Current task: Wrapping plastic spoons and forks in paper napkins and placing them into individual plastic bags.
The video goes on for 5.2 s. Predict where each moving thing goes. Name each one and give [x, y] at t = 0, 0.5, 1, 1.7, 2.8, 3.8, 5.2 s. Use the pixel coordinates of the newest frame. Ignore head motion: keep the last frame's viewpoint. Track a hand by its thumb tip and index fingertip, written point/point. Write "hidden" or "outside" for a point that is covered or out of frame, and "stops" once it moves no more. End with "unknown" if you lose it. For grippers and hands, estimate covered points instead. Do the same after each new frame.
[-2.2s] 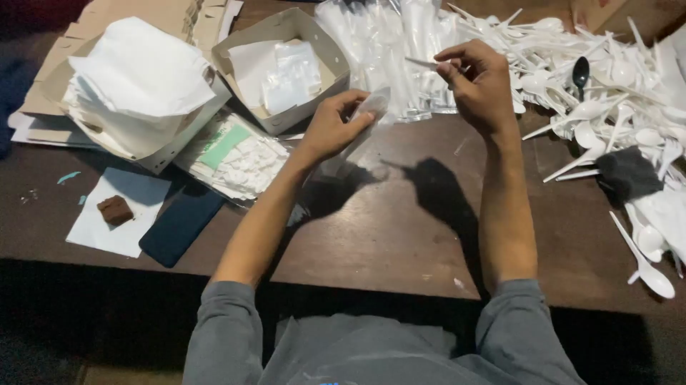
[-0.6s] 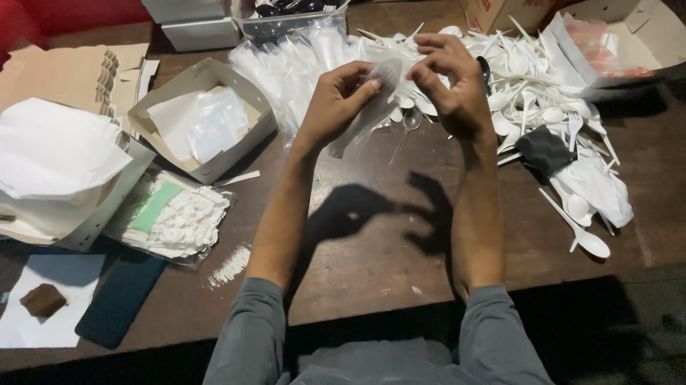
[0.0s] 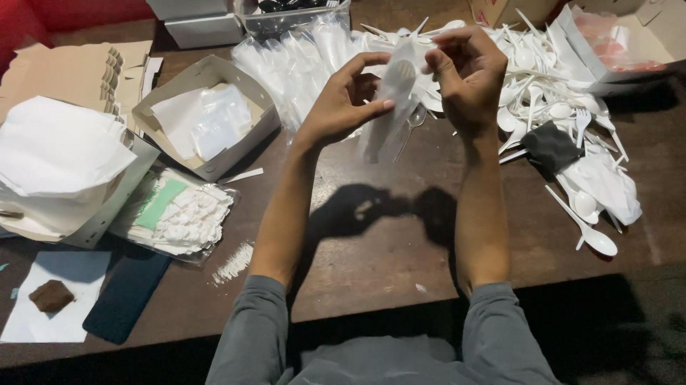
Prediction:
clear bag of wrapped cutlery: [391, 102] [354, 61] [357, 69] [344, 97] [341, 92] [348, 72] [379, 100]
left hand: [396, 105]/[393, 62] [353, 61]/[318, 15] [356, 65]/[328, 16] [330, 38]/[293, 13] [313, 32]/[283, 19] [302, 34]/[291, 24] [369, 71]/[364, 45]
right hand: [428, 48]/[435, 43] [386, 124]/[396, 130] [385, 122]/[389, 117] [384, 142]/[392, 141] [354, 126]/[379, 124] [379, 123]/[381, 99] [400, 55]/[403, 67]

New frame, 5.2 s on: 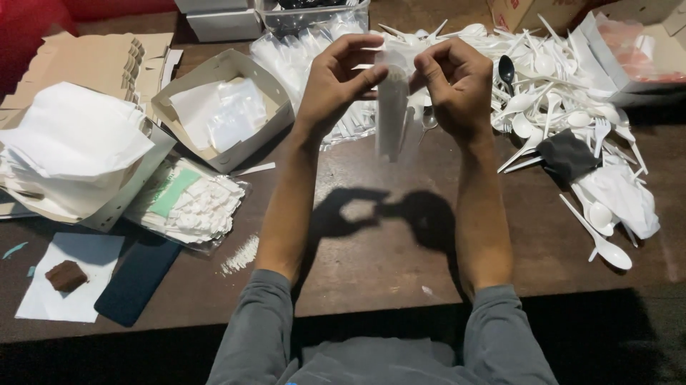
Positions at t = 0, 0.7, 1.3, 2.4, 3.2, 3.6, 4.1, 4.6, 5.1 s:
clear bag of wrapped cutlery: [394, 98] [361, 70] [361, 82] [267, 100] [277, 74] [270, 79] [270, 79] [270, 79] hidden
empty clear plastic bag: hidden hidden hidden hidden hidden [215, 81] [209, 95] [194, 99] [186, 48]
left hand: [386, 70]/[382, 43] [347, 41]/[338, 40] [342, 39]/[331, 38] [259, 75]/[243, 68] [276, 103]/[275, 98] [219, 83]/[224, 72] [205, 132]/[205, 122] [212, 119]/[206, 116] [223, 101]/[221, 98]
right hand: [417, 54]/[419, 67] [381, 117]/[386, 74] [387, 111]/[389, 105] [291, 126]/[291, 117] [285, 76]/[284, 72] [238, 93]/[238, 83] [230, 129]/[225, 126] [205, 107]/[208, 104] [200, 12]/[206, 18]

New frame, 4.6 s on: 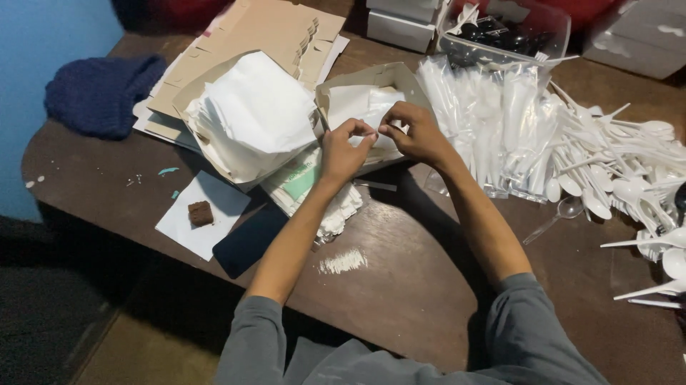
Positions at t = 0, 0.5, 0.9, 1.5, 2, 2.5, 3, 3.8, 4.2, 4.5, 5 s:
empty clear plastic bag: [377, 123] [440, 118] [552, 204] [545, 231] [531, 211] [542, 223] [517, 219] stops
white plastic spoon: [660, 243] [660, 243] [660, 243] [660, 243] [660, 243] [660, 243] [660, 243] [669, 258] [490, 246] [480, 262] [487, 278]
left hand: [374, 137]/[371, 132] [412, 143]/[410, 139] [474, 193]/[472, 190] [529, 241]/[534, 196] [493, 189]/[493, 177] [532, 197]/[539, 191] [641, 267]/[641, 247] [625, 292]/[623, 286] [503, 223]/[505, 211] [493, 241]/[493, 229] [541, 237]/[538, 231]
right hand: [380, 129]/[383, 127] [458, 79]/[459, 85] [643, 189]/[638, 196] [597, 222]/[599, 226] [565, 217]/[570, 228] [614, 251]/[620, 254] [660, 294]/[664, 298] [671, 283]/outside [497, 270]/[500, 258] [478, 278]/[481, 268] [583, 264]/[586, 262]

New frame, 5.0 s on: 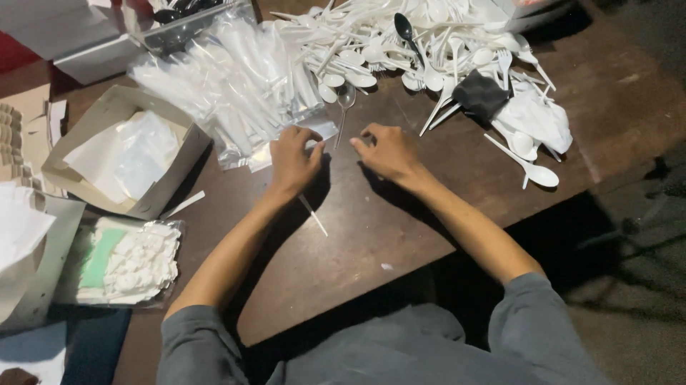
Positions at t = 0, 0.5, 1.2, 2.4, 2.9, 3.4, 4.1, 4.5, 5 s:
white plastic spoon: [309, 209] [309, 209] [309, 209] [309, 209] [309, 209] [306, 203] [295, 204] [294, 215] [294, 215]
white plastic fork: hidden hidden [418, 80] [372, 88] [280, 171] [301, 198] [293, 203] [293, 215] [293, 215]
left hand: [322, 144]/[318, 141] [401, 119]/[401, 108] [406, 107]/[407, 85] [377, 102]/[374, 76] [272, 150]/[266, 146] [289, 176]/[284, 171] [246, 163]/[244, 162] [126, 218]/[124, 213] [123, 187]/[121, 178]
right hand: [354, 141]/[361, 136] [412, 109]/[422, 97] [412, 104]/[422, 90] [376, 86]/[376, 85] [291, 181]/[294, 170] [305, 204]/[299, 185] [283, 193]/[292, 182] [200, 220]/[201, 210] [136, 169]/[134, 159]

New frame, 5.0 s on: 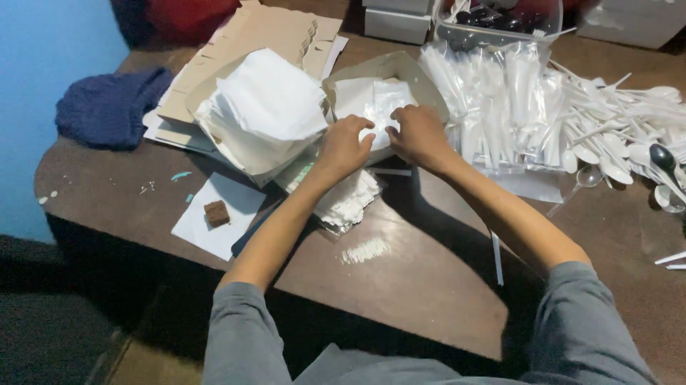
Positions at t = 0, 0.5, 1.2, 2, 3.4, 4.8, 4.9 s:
white plastic spoon: [496, 255] [496, 255] [496, 255] [496, 255] [496, 255] [485, 237] [485, 238]
white plastic fork: [496, 255] [496, 255] [496, 255] [496, 255] [496, 255] [485, 237] [485, 239]
white paper napkin: [273, 94] [273, 94] [309, 74] [554, 158] [557, 226] [585, 273] [591, 277]
left hand: [372, 134]/[374, 126] [372, 141]/[355, 133] [368, 129]/[366, 118] [521, 172]/[525, 162] [523, 183]/[524, 191] [492, 217]/[493, 202] [491, 213]/[494, 201]
right hand: [392, 127]/[393, 118] [327, 112]/[329, 97] [354, 83]/[357, 83] [589, 176]/[649, 150] [579, 201]/[585, 197] [591, 249]/[592, 243] [581, 249]/[585, 244]

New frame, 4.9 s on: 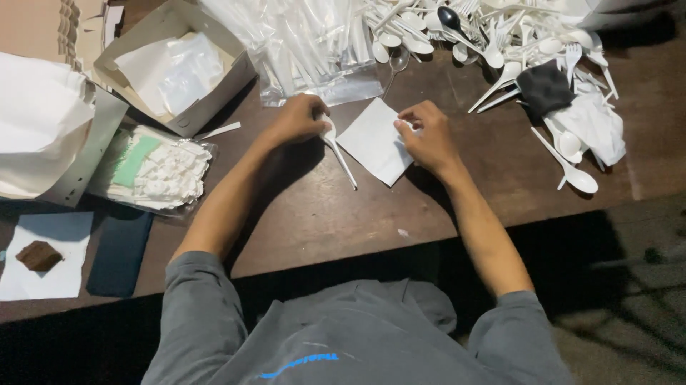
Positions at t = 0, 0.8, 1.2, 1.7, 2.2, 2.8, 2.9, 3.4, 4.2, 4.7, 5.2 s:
white plastic spoon: [338, 152] [382, 122] [380, 136] [380, 137] [380, 144] hidden hidden hidden hidden hidden hidden
white plastic fork: [338, 152] [382, 122] [380, 136] [380, 137] [380, 144] hidden hidden hidden hidden hidden hidden
white paper napkin: [376, 141] [383, 133] [383, 133] [383, 133] [386, 136] [366, 128] [365, 128] [372, 124] [365, 136] [376, 140] [396, 139]
left hand: [328, 126]/[327, 113] [382, 102]/[381, 85] [380, 113]/[382, 99] [380, 119]/[378, 109] [378, 117]/[375, 115] [374, 123]/[368, 126] [368, 120]/[373, 120] [376, 124]/[375, 109] [353, 141]/[337, 134] [358, 125]/[351, 128] [384, 114]/[378, 105]
right hand: [398, 123]/[400, 117] [380, 135]/[382, 127] [380, 144]/[383, 138] [380, 143]/[380, 141] [411, 133]/[419, 112] [373, 135]/[371, 121] [370, 139]/[370, 118] [370, 147]/[369, 121] [383, 146]/[380, 143] stops

